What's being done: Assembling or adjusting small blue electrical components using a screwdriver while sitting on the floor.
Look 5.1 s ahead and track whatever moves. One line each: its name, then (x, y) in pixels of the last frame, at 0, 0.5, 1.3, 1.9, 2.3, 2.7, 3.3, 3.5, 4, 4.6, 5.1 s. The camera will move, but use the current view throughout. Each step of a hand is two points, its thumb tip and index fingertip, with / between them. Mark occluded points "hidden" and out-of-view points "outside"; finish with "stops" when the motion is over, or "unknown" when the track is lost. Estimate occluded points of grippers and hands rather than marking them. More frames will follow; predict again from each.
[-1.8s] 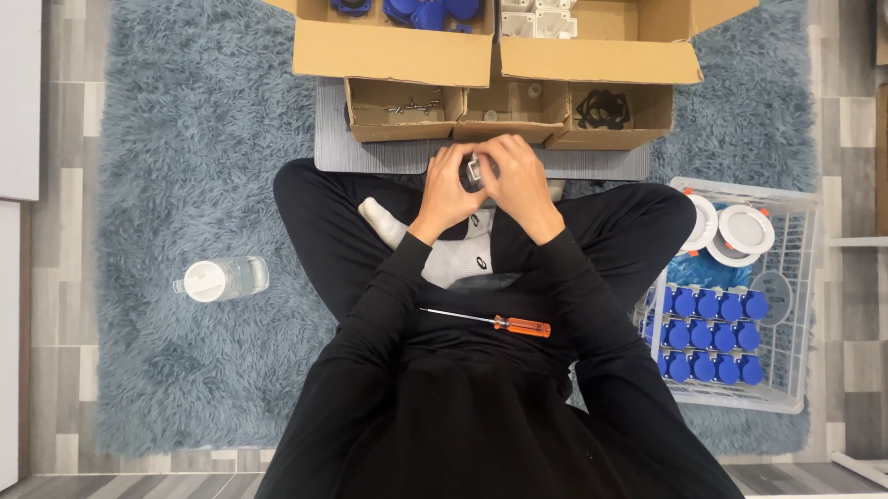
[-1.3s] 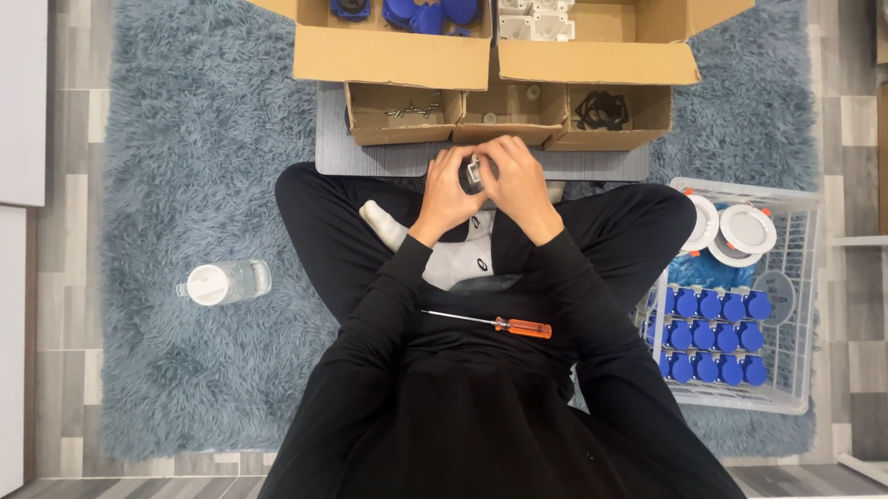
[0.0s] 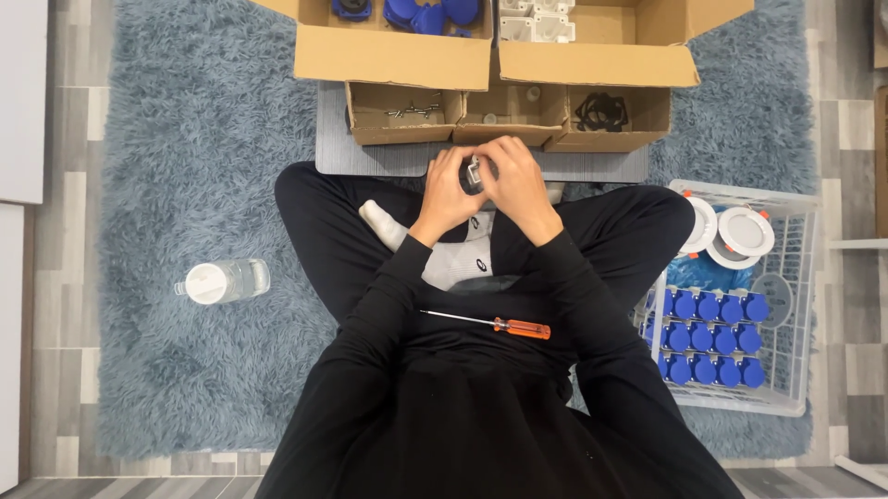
right hand: (482, 157)/(476, 156) (481, 158)/(476, 157) (483, 158)/(477, 158) (481, 159)/(476, 159) (482, 161)/(478, 160) (489, 163)/(486, 165) (502, 161)/(494, 157) (514, 157)/(508, 150) (509, 160)/(509, 151) (521, 153)/(515, 146) (517, 159)/(512, 152)

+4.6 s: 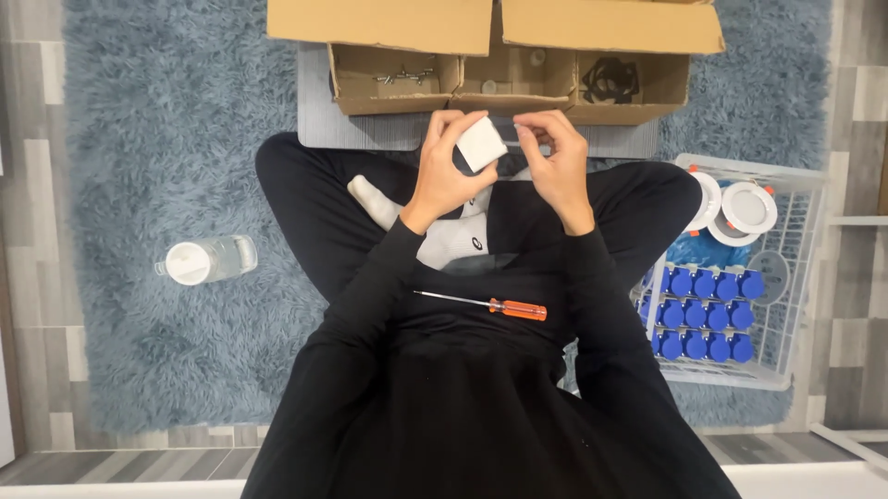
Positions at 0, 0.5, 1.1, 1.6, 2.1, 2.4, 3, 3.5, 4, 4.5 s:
right hand: (522, 126)/(515, 118) (517, 132)/(512, 124) (512, 137)/(507, 130) (514, 133)/(513, 128) (488, 129)/(482, 123) (485, 129)/(479, 129) stops

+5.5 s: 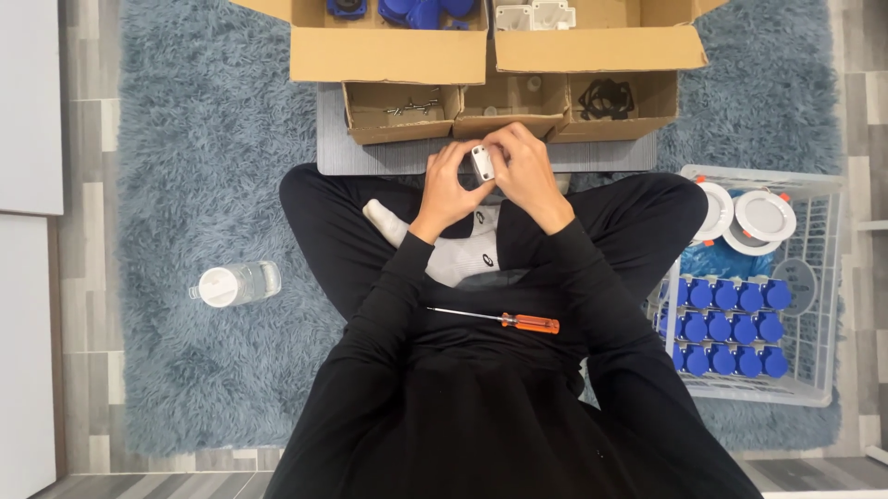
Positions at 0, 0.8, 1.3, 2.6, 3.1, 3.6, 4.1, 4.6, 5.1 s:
white plastic socket housing: (481, 164) (482, 163) (482, 164) (482, 165) (493, 157) (493, 159) (489, 167) (484, 187) (488, 209)
left hand: (498, 184)/(484, 144) (495, 186)/(484, 145) (495, 186)/(484, 146) (494, 185)/(484, 145) (503, 183)/(486, 143) (502, 184)/(487, 144) (501, 187)/(483, 146) (490, 201)/(480, 162) (486, 235)/(489, 212)
right hand: (493, 147)/(485, 146) (490, 147)/(483, 147) (491, 147)/(484, 147) (489, 149)/(484, 150) (510, 167)/(504, 169) (511, 166)/(504, 168) (532, 160)/(527, 155) (531, 163)/(526, 162) (502, 199)/(492, 178)

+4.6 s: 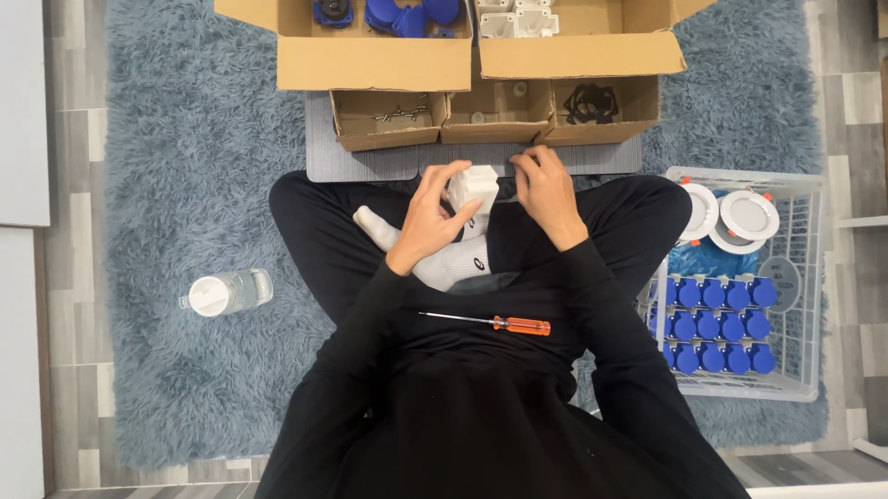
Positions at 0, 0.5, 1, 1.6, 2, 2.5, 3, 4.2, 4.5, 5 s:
white plastic socket housing: (473, 189) (478, 211) (473, 212) (476, 209) (483, 210) (487, 193) outside hidden hidden hidden
left hand: (479, 203)/(469, 164) (476, 236)/(479, 213) (467, 231)/(465, 187) (466, 228)/(464, 182) (479, 234)/(472, 184) (486, 222)/(485, 193) (455, 212)/(462, 199) (456, 228)/(470, 224) (451, 233)/(462, 228) (456, 238)/(462, 234)
right hand: (519, 164)/(514, 164) (491, 201)/(481, 180) (478, 236)/(479, 190) (483, 230)/(479, 196) (489, 223)/(489, 180) (498, 196)/(493, 159) outside (723, 317)/(753, 307) (715, 358)/(741, 352) (667, 343)/(703, 339)

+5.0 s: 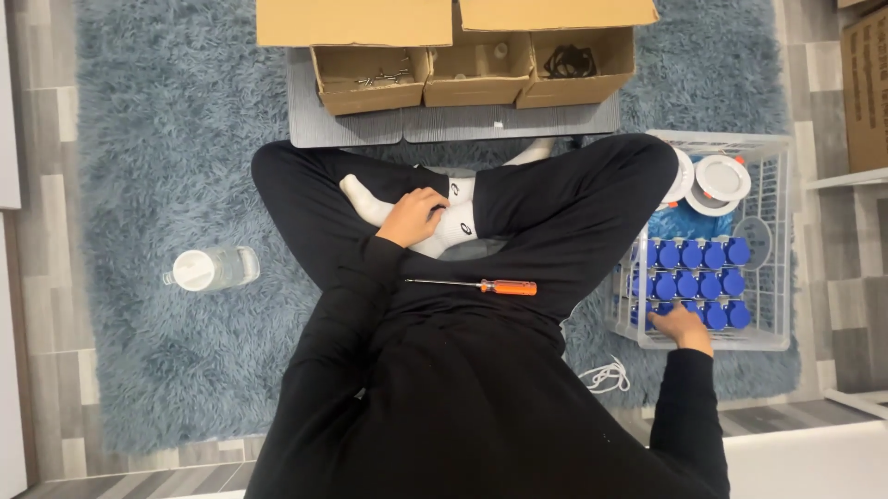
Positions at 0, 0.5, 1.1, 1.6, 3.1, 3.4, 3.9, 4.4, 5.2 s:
assembled white socket with blue cap: hidden hidden hidden (566, 191) (437, 120) (436, 124) (439, 130) stops
left hand: (440, 212)/(447, 209) (441, 193)/(447, 189) (449, 218)/(454, 213) (493, 185)/(496, 145) (436, 118)/(428, 111) (436, 123)/(428, 110) (430, 124)/(436, 114) stops
right hand: (648, 313)/(681, 309) (643, 271)/(654, 258) (650, 323)/(667, 322) (584, 206)/(594, 178) (436, 139)/(439, 99) (437, 144)/(437, 103) (437, 152)/(439, 111) stops

